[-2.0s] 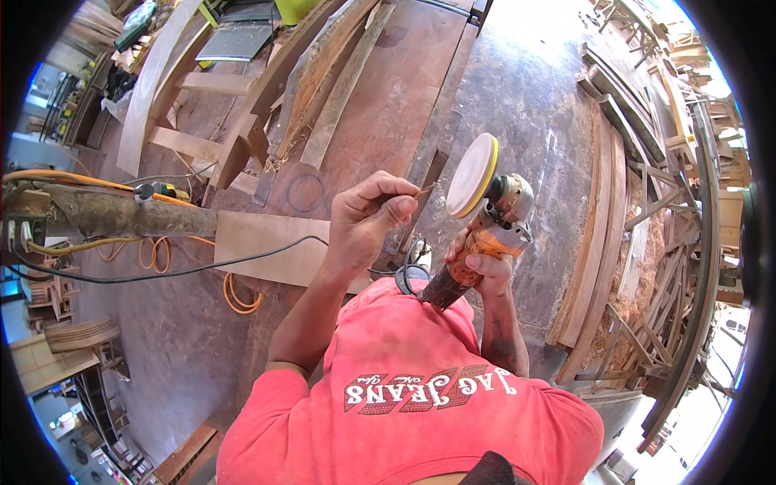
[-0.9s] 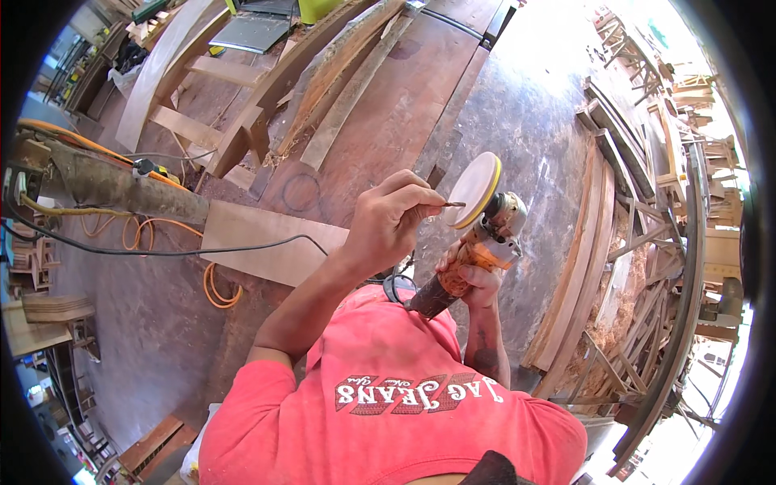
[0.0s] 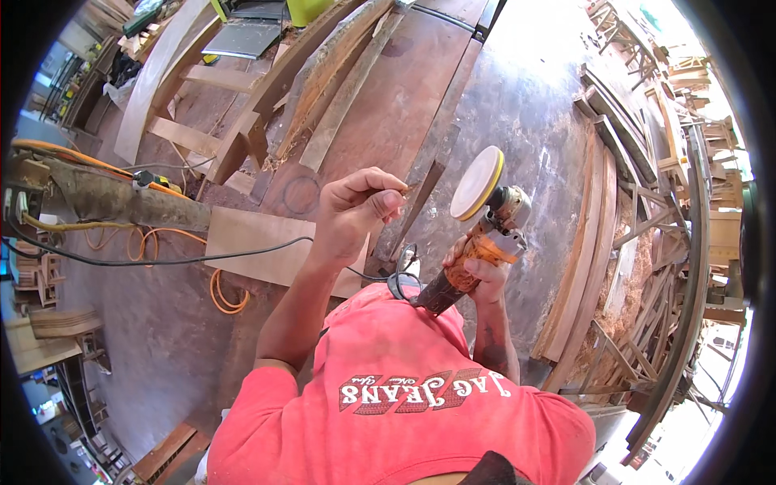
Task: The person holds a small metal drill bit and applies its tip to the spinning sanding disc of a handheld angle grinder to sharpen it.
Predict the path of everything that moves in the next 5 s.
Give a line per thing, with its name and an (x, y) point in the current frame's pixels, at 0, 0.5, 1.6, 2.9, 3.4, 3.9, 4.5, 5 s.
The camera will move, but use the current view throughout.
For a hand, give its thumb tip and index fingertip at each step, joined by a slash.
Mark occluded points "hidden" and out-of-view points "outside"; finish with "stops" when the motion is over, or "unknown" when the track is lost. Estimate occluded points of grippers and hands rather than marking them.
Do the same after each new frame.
small metal drill bit: (403, 193) (402, 196) (450, 204) (443, 197) (446, 200) (446, 207) (444, 197) (443, 200)
left hand: (399, 196)/(403, 189) (396, 197)/(403, 189) (438, 206)/(447, 197) (417, 199)/(436, 191) (417, 203)/(437, 195) (426, 208)/(437, 202) (424, 199)/(434, 193) (412, 203)/(430, 195)
right hand: (469, 262)/(467, 232) (466, 266)/(461, 233) (491, 267)/(472, 233) (475, 266)/(463, 229) (475, 264)/(464, 230) (480, 261)/(468, 227) stops

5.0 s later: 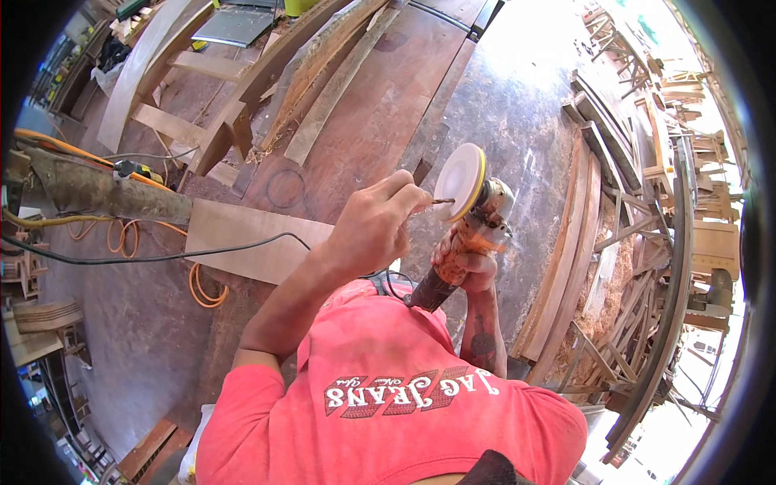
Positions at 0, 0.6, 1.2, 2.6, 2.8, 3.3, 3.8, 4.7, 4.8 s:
small metal drill bit: (434, 201) (396, 192) (417, 195) (434, 204) (434, 207) (397, 195) (403, 212) (435, 204) (436, 204)
left hand: (402, 204)/(422, 196) (390, 196)/(391, 187) (406, 199)/(411, 190) (424, 204)/(425, 203) (424, 209)/(425, 206) (392, 203)/(392, 195) (399, 219)/(397, 209) (421, 202)/(429, 197) (422, 202)/(430, 197)

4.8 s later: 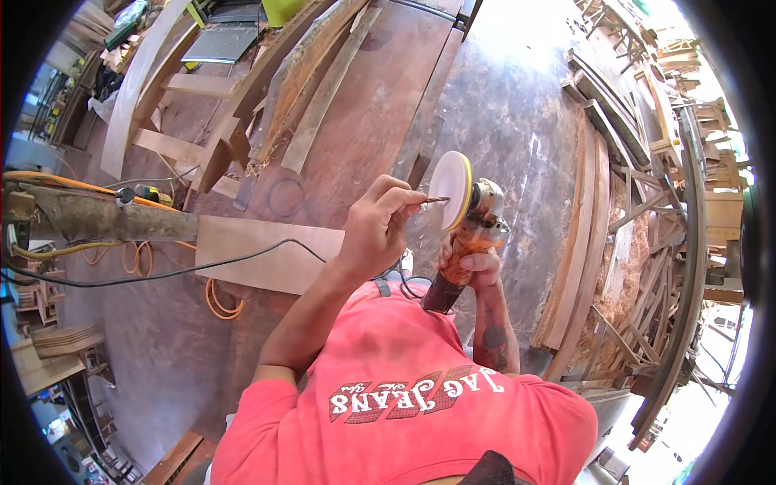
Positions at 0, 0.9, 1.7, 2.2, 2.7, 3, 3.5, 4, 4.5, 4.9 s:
small metal drill bit: (427, 200) (431, 209) (433, 204) (434, 201) (434, 203) (434, 202) (391, 196) (384, 203) (401, 199) (421, 202)
left hand: (413, 200)/(420, 194) (417, 210)/(424, 207) (423, 206)/(429, 202) (422, 204)/(429, 199) (420, 207)/(428, 201) (421, 206)/(428, 201) (388, 202)/(386, 193) (377, 208)/(376, 198) (397, 206)/(396, 199) (403, 206)/(413, 197)

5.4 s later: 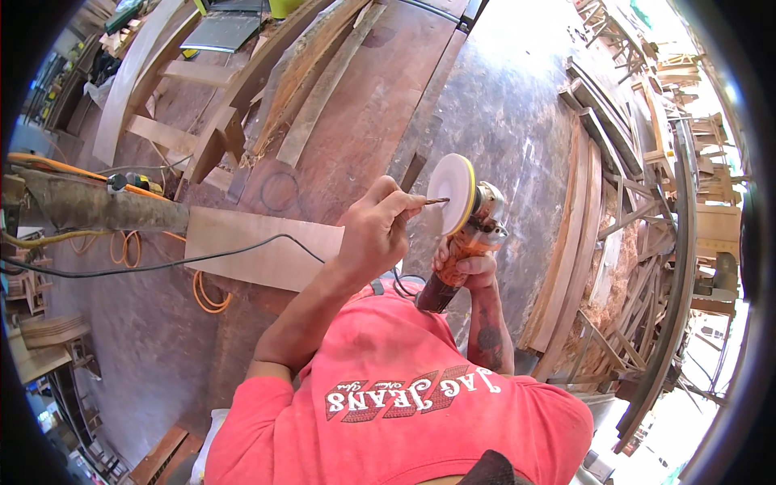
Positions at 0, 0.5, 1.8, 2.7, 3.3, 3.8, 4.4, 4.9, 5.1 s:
orange angle grinder with sanding disc: (470, 238) (470, 235) (470, 241) (471, 239) (470, 239) (470, 238) (472, 242) (488, 243) (492, 243)
small metal drill bit: (426, 202) (424, 202) (357, 220) (368, 215) (367, 217) (368, 220) (384, 216) (422, 211) (445, 205)
left hand: (408, 203)/(420, 197) (409, 201)/(419, 199) (358, 227)/(362, 217) (355, 215)/(371, 205) (350, 209)/(372, 202) (351, 211)/(374, 208) (375, 218)/(386, 206) (416, 215)/(423, 205) (439, 208)/(447, 199)
right hand: (462, 266)/(446, 232) (460, 265)/(448, 229) (461, 266)/(444, 234) (461, 264)/(449, 235) (463, 264)/(448, 240) (461, 263)/(450, 229) (464, 264)/(447, 240) (496, 263)/(474, 233) (498, 265)/(477, 234)

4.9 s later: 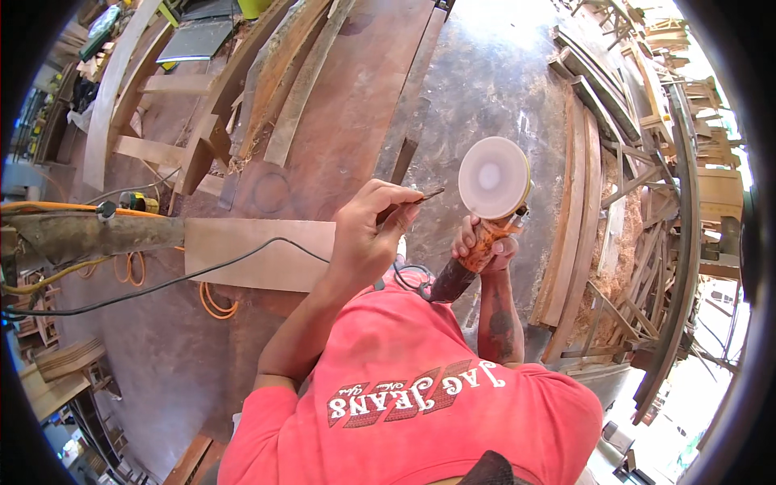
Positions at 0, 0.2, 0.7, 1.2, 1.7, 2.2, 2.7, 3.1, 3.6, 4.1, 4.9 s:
small metal drill bit: (417, 201) (442, 193) (452, 196) (443, 197) (444, 190) (445, 193) (445, 190) stops
left hand: (412, 207)/(417, 195) (435, 197)/(443, 186) (445, 200)/(453, 187) (442, 202)/(450, 184) (435, 199)/(444, 183) (434, 199)/(441, 186) (437, 196)/(442, 184) (434, 191)/(442, 180) (432, 191)/(443, 181) (433, 191)/(441, 181) (430, 192)/(436, 182)
right hand: (500, 247)/(475, 217) (503, 248)/(478, 218) (497, 257)/(467, 219) (495, 256)/(463, 214) (489, 255)/(458, 220) (488, 255)/(457, 217) (487, 255)/(458, 223) (484, 256)/(457, 226) (482, 256)/(455, 225) (482, 255)/(455, 224) (479, 253)/(451, 218)

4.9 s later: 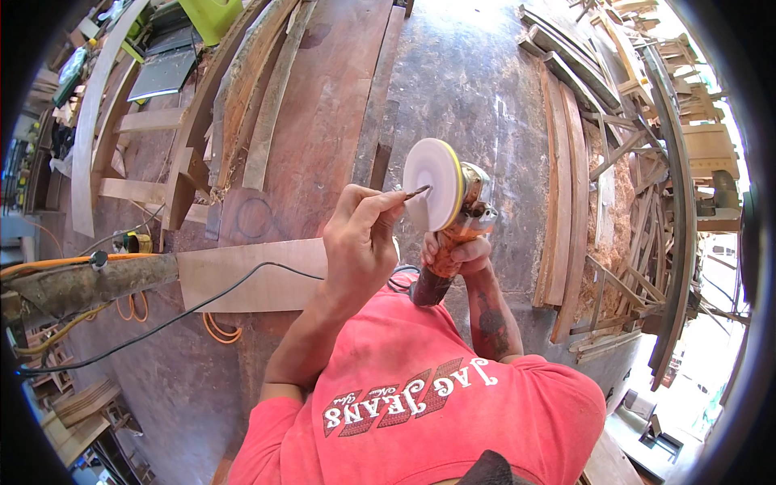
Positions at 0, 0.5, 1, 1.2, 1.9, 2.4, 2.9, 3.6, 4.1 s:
small metal drill bit: (406, 198) (410, 198) (413, 204) (412, 204) (417, 207) (419, 208) (424, 212) (380, 222) (397, 218)
left hand: (396, 204)/(400, 193) (403, 204)/(404, 193) (401, 208)/(405, 199) (399, 209)/(405, 200) (403, 212)/(409, 203) (403, 215)/(412, 205) (410, 217)/(416, 210) (373, 223)/(373, 215) (390, 220)/(390, 210)

